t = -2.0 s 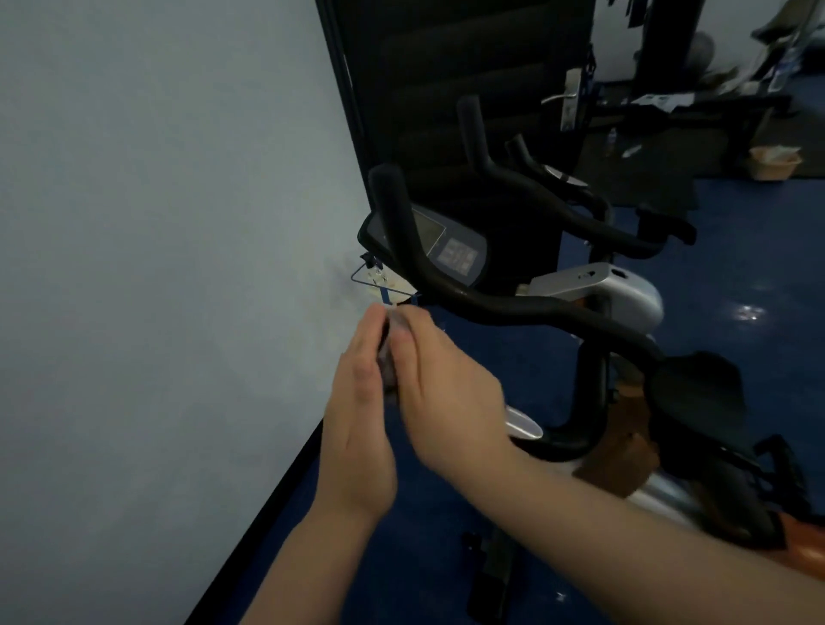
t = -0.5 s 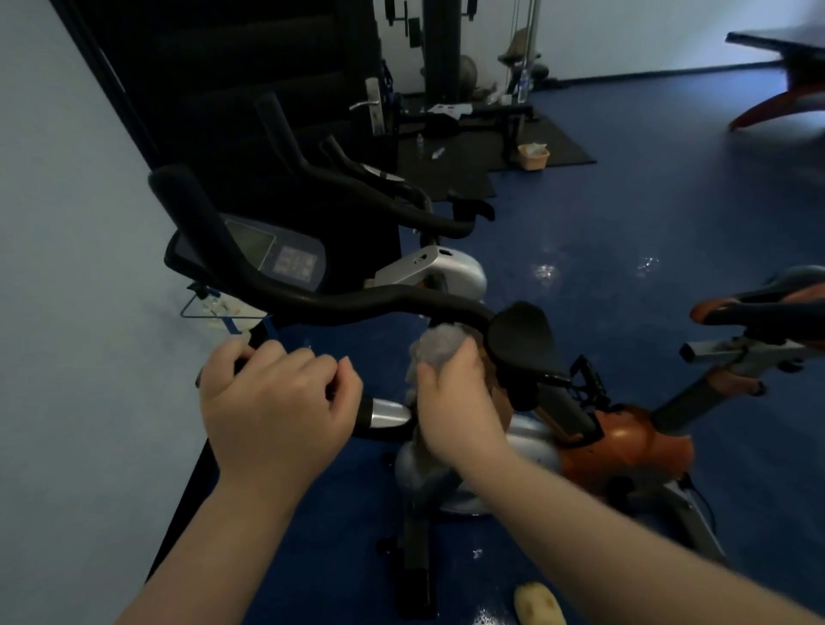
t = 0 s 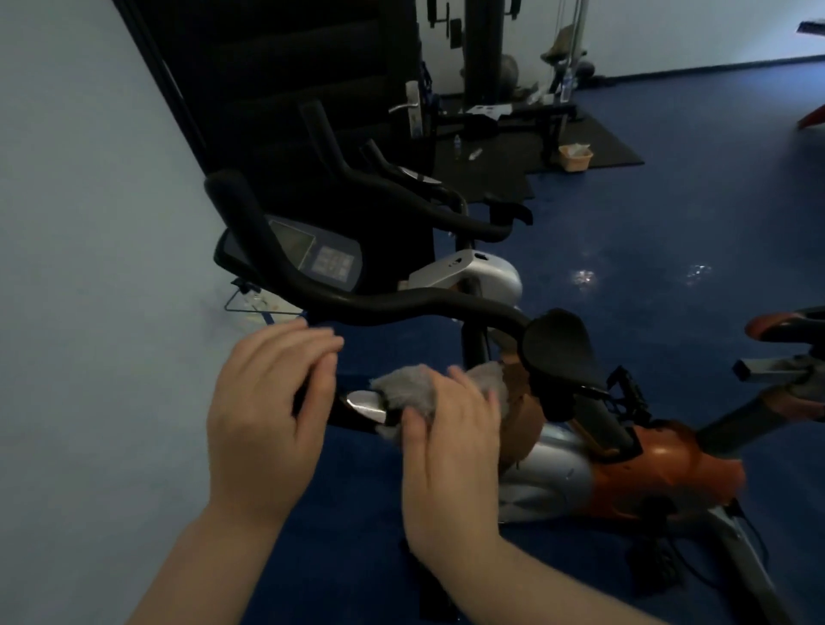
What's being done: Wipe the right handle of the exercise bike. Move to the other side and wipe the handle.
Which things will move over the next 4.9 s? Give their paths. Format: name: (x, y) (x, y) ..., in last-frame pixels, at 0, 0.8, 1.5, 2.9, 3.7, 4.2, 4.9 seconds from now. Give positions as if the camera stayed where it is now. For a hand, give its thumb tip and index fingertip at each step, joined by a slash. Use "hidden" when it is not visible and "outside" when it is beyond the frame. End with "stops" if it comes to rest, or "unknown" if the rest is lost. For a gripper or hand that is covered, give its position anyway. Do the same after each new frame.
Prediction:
gray cleaning cloth: (420, 390) (327, 404) outside outside outside outside outside
left hand: (316, 347)/(328, 337) (292, 396)/(265, 331) outside/(789, 496) outside outside outside (807, 250)/(787, 257)
right hand: (405, 401)/(409, 361) (356, 436)/(341, 367) outside outside outside outside outside/(820, 216)

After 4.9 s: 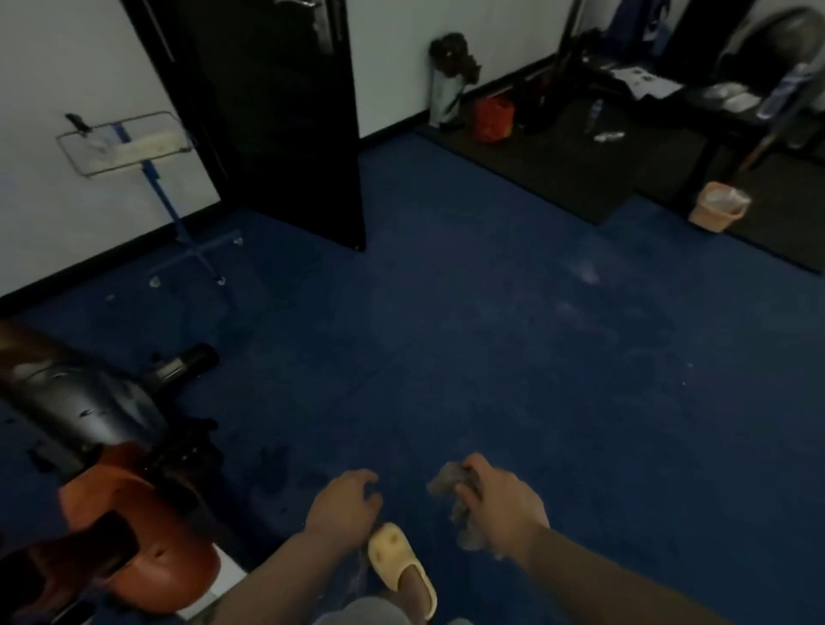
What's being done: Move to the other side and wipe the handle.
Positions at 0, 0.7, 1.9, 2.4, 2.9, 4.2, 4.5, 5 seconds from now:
gray cleaning cloth: (459, 491) (368, 308) (14, 161) outside outside outside outside outside
left hand: (377, 487)/(378, 473) (313, 345)/(315, 348) (2, 214)/outside outside outside outside outside outside
right hand: (460, 478)/(461, 469) (365, 299)/(366, 299) (4, 154)/outside outside outside outside outside outside

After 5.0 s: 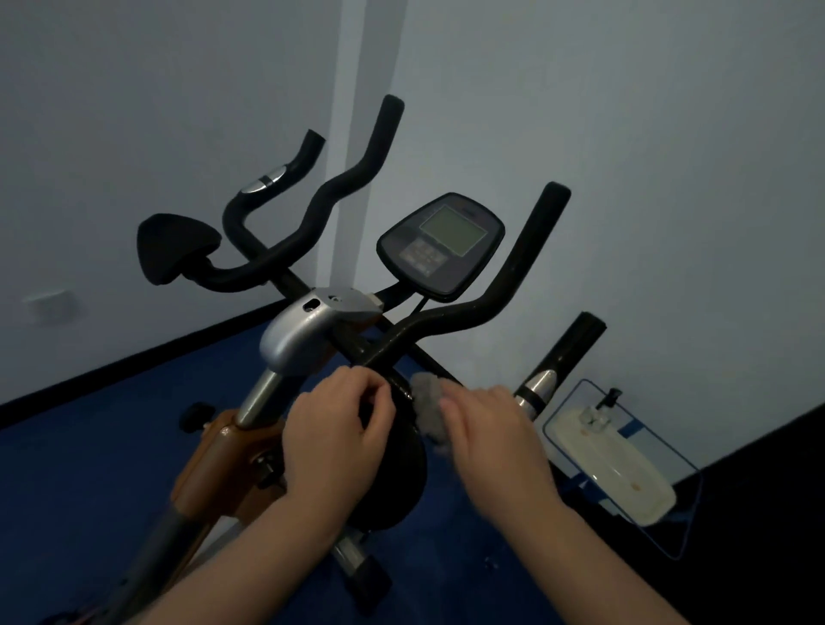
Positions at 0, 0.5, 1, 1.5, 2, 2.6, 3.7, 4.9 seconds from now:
gray cleaning cloth: (431, 406) (430, 416) (422, 413) (536, 362) (537, 417) (526, 377) (585, 331) (411, 395)
left hand: (387, 388)/(387, 396) (386, 394)/(383, 404) (381, 394)/(377, 401) (480, 383)/(466, 394) (456, 367)/(456, 394) (462, 370)/(446, 396) (471, 367)/(451, 397) (355, 389)/(363, 388)
right hand: (440, 401)/(435, 393) (424, 422)/(425, 402) (424, 388)/(421, 376) (558, 362)/(541, 355) (468, 421)/(462, 422) (533, 363)/(523, 358) (595, 347)/(589, 335) (427, 443)/(429, 413)

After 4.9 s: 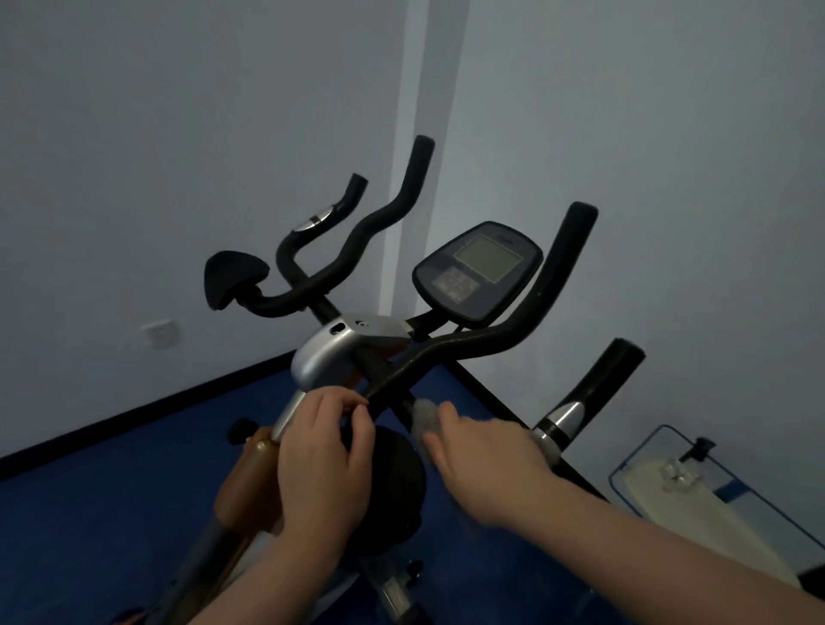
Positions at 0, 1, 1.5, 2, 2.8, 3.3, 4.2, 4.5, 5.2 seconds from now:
gray cleaning cloth: (427, 420) (518, 425) (587, 334) (581, 391) (415, 405) (435, 430) (373, 340) (358, 365) (358, 387)
left hand: (359, 407)/(368, 407) (418, 418)/(419, 420) (416, 417)/(417, 419) (418, 416)/(418, 420) (359, 409)/(375, 401) (377, 416)/(381, 395) (376, 426)/(349, 416) (372, 422)/(343, 423) (371, 423)/(357, 439)
right hand: (441, 473)/(444, 441) (539, 407)/(532, 411) (618, 319)/(600, 319) (621, 381)/(608, 370) (407, 421)/(422, 403) (418, 399)/(414, 388) (376, 323)/(380, 318) (363, 379)/(366, 369) (353, 401)/(368, 386)

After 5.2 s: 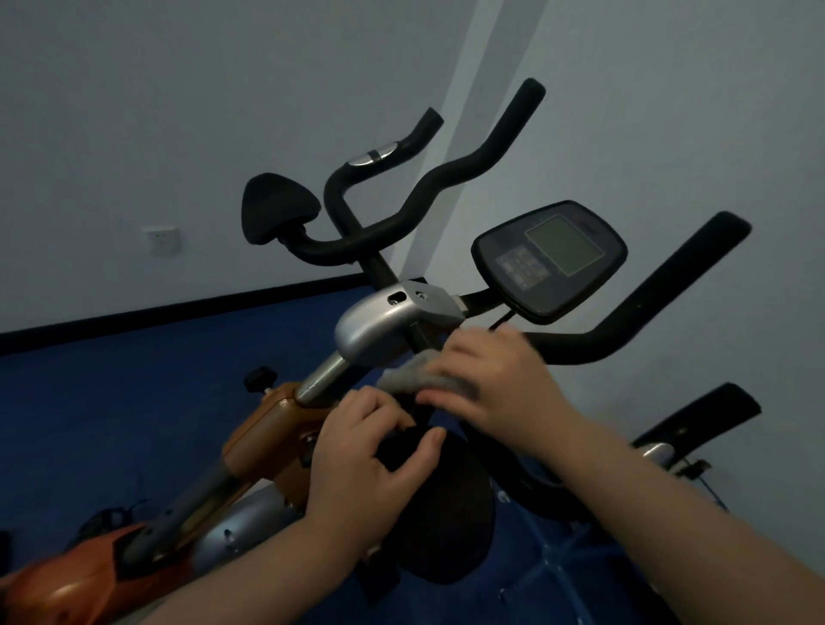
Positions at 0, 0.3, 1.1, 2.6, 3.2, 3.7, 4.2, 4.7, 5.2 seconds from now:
gray cleaning cloth: (421, 376) (601, 306) (547, 328) (433, 335) (527, 357) (615, 307) (652, 266) (691, 256) (668, 289)
left hand: (438, 427)/(415, 437) (460, 388)/(449, 389) (440, 388)/(448, 383) (432, 389)/(438, 390) (499, 313)/(513, 319) (530, 302)/(539, 313) (577, 313)/(565, 337) stops
right hand: (417, 394)/(430, 376) (598, 285)/(614, 299) (535, 303)/(557, 309) (411, 336)/(415, 322) (520, 322)/(519, 337) (644, 273)/(652, 285) (664, 254)/(682, 253) (707, 247)/(715, 260) (700, 290)/(692, 289)

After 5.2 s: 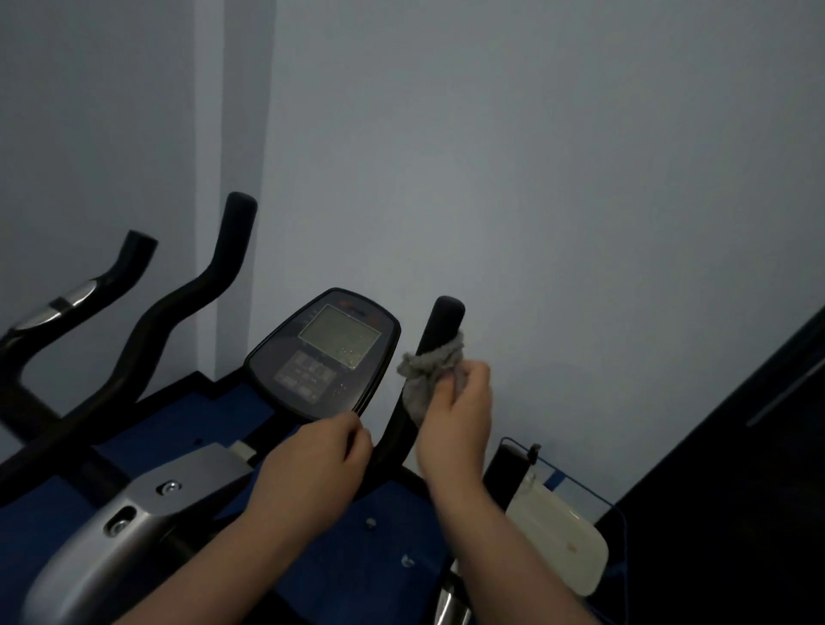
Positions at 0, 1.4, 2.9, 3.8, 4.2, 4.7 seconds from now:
gray cleaning cloth: (429, 372) (301, 489) (65, 545) (173, 456) (187, 440) (281, 341)
left hand: (362, 424)/(359, 456) (210, 574)/(221, 581) outside (112, 474)/(122, 471) (119, 479)/(132, 474) (226, 423)/(227, 433)
right hand: (452, 365)/(447, 366) (300, 473)/(317, 452) (63, 531)/(68, 508) (164, 472)/(185, 461) (191, 456)/(208, 443) (284, 339)/(284, 317)

